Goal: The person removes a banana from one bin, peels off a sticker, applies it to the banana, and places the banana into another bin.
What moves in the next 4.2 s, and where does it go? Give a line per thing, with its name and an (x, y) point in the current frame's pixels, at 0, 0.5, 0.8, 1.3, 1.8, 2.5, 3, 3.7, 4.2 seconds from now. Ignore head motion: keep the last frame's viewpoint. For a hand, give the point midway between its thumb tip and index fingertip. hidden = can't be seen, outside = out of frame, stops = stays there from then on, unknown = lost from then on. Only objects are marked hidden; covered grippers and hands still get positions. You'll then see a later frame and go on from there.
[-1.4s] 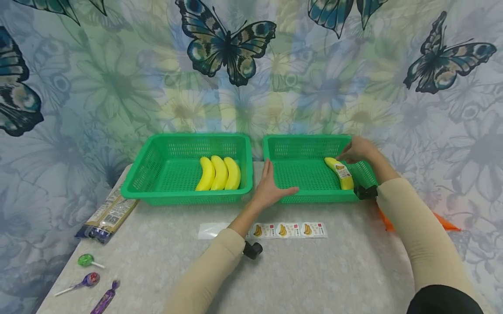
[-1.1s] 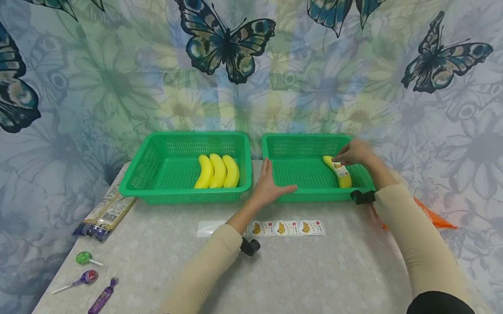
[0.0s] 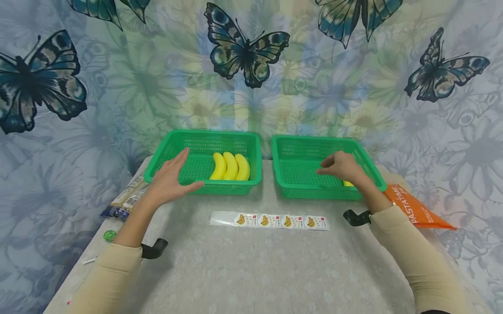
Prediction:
left hand: (191, 165) (159, 162) stops
right hand: (312, 170) (303, 176) (298, 180) (287, 181) (262, 167) (227, 147) (217, 144) (212, 146) (212, 159)

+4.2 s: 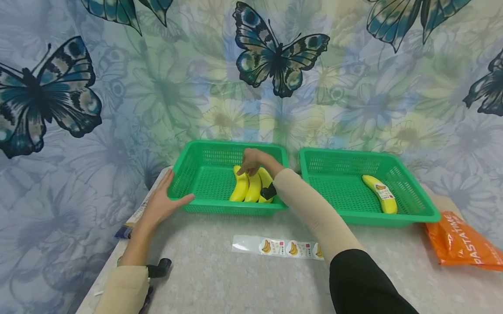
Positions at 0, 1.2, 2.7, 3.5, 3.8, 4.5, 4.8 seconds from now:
yellow banana: (242, 184) (238, 184) (263, 176) (293, 217) (302, 247) (320, 298) (323, 307)
right hand: (234, 172) (230, 179) (256, 165) (281, 205) (290, 229) (306, 277) (310, 286)

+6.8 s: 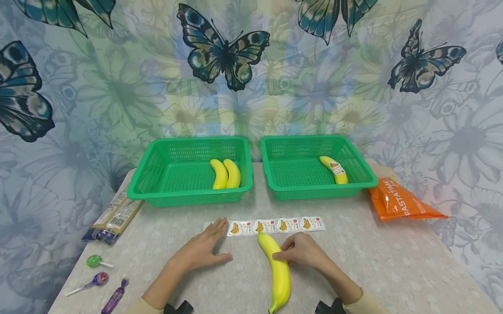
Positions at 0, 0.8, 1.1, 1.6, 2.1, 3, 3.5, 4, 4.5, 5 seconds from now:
white banana label sticker: (240, 228) (240, 228) (240, 228) (240, 228) (240, 228) (237, 227) (237, 227) (241, 221) (250, 216) (261, 221)
right hand: (270, 256) (269, 249) (260, 232) (232, 218) (224, 224) (226, 224) (229, 222) (235, 215) (246, 210) (258, 214)

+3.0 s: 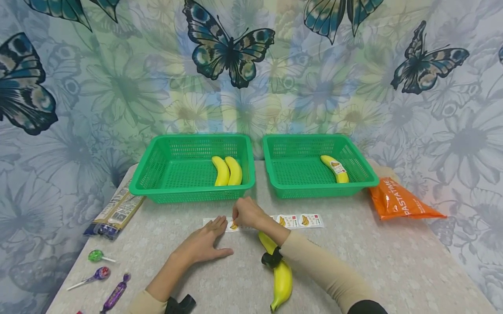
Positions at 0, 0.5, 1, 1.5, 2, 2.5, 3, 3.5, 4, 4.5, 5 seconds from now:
white banana label sticker: (239, 224) (239, 224) (244, 218) (252, 213) (263, 218) (275, 221) (284, 225) (284, 233) (280, 254) stops
left hand: (224, 236) (224, 236) (224, 235) (223, 234) (223, 232) (256, 243) (267, 255) (267, 255) (268, 255) (267, 250) (266, 249)
right hand: (228, 221) (231, 219) (237, 213) (248, 207) (261, 212) (272, 215) (281, 218) (283, 227) (278, 246) stops

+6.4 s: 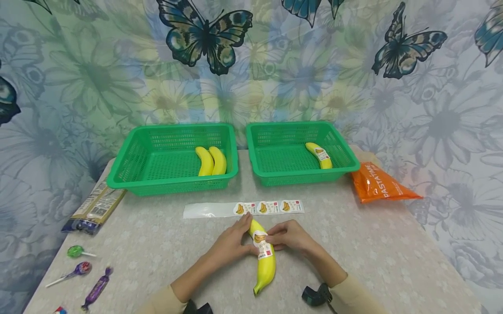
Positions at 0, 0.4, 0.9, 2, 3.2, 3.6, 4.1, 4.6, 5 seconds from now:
yellow banana: (266, 255) (266, 255) (266, 255) (265, 255) (265, 258) (266, 256) (276, 248) (294, 223) (302, 186)
white banana label sticker: (263, 243) (263, 244) (263, 245) (263, 246) (261, 248) (263, 245) (273, 238) (290, 214) (298, 179)
left hand: (251, 232) (250, 228) (249, 236) (251, 212) (261, 157) stops
right hand: (259, 237) (258, 237) (258, 238) (257, 240) (257, 243) (259, 240) (268, 234) (285, 209) (294, 175)

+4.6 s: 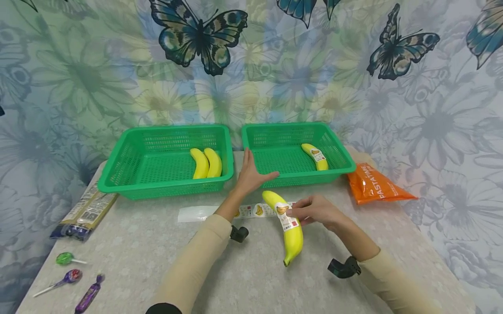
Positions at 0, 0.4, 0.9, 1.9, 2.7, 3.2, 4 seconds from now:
yellow banana: (291, 225) (299, 188) (305, 153) (308, 158) (304, 159) stops
white banana label sticker: (287, 216) (294, 180) (300, 147) (306, 154) (304, 157) stops
right hand: (282, 211) (290, 177) (296, 144) (300, 151) (302, 156) (301, 147) (295, 148)

